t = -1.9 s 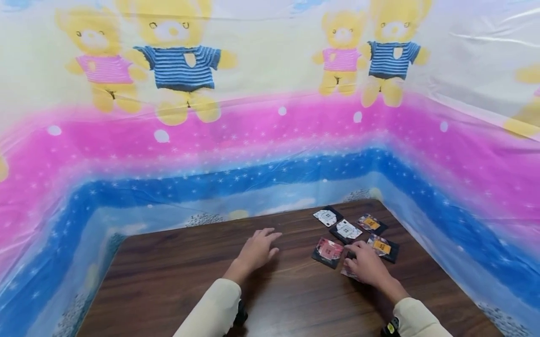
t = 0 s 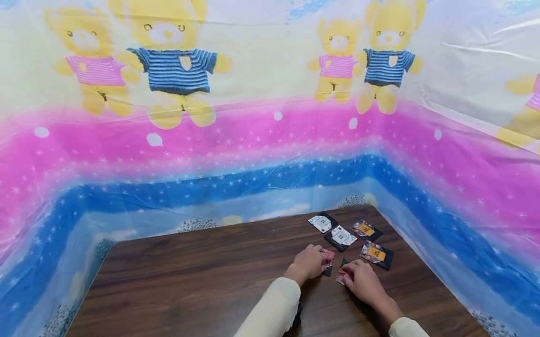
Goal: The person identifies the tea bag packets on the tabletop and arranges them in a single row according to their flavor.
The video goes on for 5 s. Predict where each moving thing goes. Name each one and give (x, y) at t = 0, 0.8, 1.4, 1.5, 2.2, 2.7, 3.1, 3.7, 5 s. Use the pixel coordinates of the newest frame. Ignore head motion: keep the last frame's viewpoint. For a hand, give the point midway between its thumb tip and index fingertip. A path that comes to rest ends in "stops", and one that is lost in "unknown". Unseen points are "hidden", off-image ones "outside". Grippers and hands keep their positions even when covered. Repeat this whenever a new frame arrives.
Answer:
red tea bag packet: (326, 260) (311, 261) (299, 261) (298, 261) (282, 261) (268, 260) (260, 261) (245, 261) (212, 263)
left hand: (320, 258) (308, 257) (296, 256) (295, 256) (279, 255) (266, 254) (258, 255) (244, 255) (212, 257)

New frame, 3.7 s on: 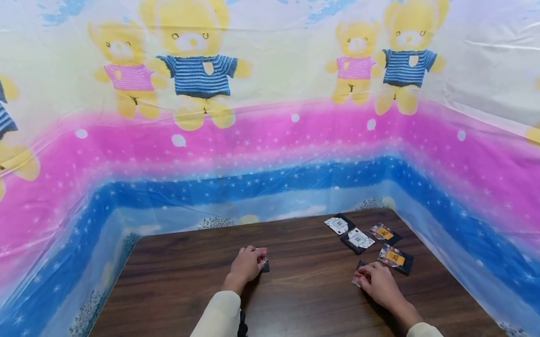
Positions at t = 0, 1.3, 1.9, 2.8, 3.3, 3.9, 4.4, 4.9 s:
red tea bag packet: (261, 259) (230, 259) (206, 261) stops
red tea bag packet: (361, 275) (361, 275) (361, 275) (350, 269) (341, 264) (328, 262) (313, 259) (302, 258)
left hand: (260, 253) (229, 254) (208, 255) stops
right hand: (349, 271) (350, 270) (350, 270) (339, 265) (328, 262) (316, 258) (303, 257) (292, 256)

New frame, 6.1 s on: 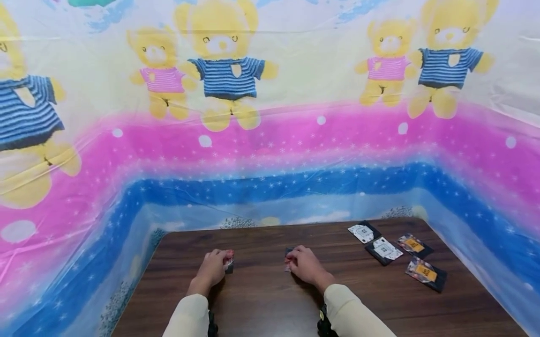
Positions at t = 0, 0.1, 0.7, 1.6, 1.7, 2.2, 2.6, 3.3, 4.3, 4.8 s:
red tea bag packet: (291, 260) (289, 261) (270, 262) (248, 263) stops
right hand: (283, 257) (280, 256) (262, 259) (241, 261) (240, 261) (248, 253) (281, 245) (345, 237) (365, 248) (362, 247)

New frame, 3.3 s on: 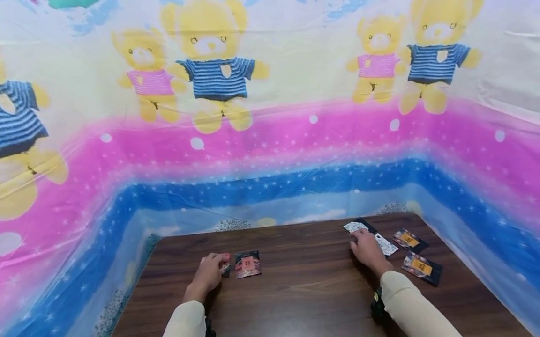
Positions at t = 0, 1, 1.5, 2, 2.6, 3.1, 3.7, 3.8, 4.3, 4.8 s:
white and black tea bag packet: (382, 245) (377, 248) (374, 249) (366, 249) (355, 250) (344, 251) (328, 253) (326, 253) (311, 255) (295, 257)
right hand: (341, 235) (361, 245) (359, 245) (352, 245) (342, 246) (332, 247) (317, 249) (314, 250) (300, 251) (285, 252)

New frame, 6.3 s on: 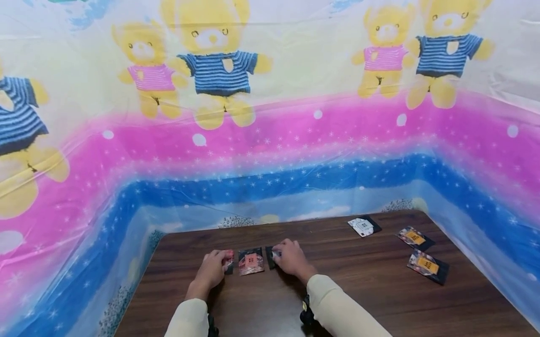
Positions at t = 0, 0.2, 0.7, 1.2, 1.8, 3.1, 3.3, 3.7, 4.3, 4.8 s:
white and black tea bag packet: (364, 226) (364, 226) (364, 226) (360, 226) (361, 231) (360, 238) (357, 239) (351, 242) (337, 245) (327, 247)
right hand: (269, 249) (277, 243) (321, 226) (348, 220) (350, 230) (346, 234) (343, 236) (338, 238) (325, 242) (314, 244)

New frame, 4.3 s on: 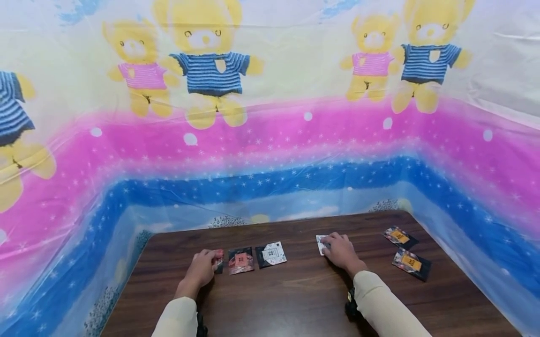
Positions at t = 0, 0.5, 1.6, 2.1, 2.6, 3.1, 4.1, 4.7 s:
white and black tea bag packet: (326, 244) (316, 246) (299, 248) stops
orange and black tea bag packet: (411, 263) (411, 263) (411, 263) (411, 263) (411, 263) (411, 262) (411, 260) (399, 258)
right hand: (314, 241) (304, 243) (288, 244) (292, 238) (340, 235) (381, 244) (388, 249) (376, 246)

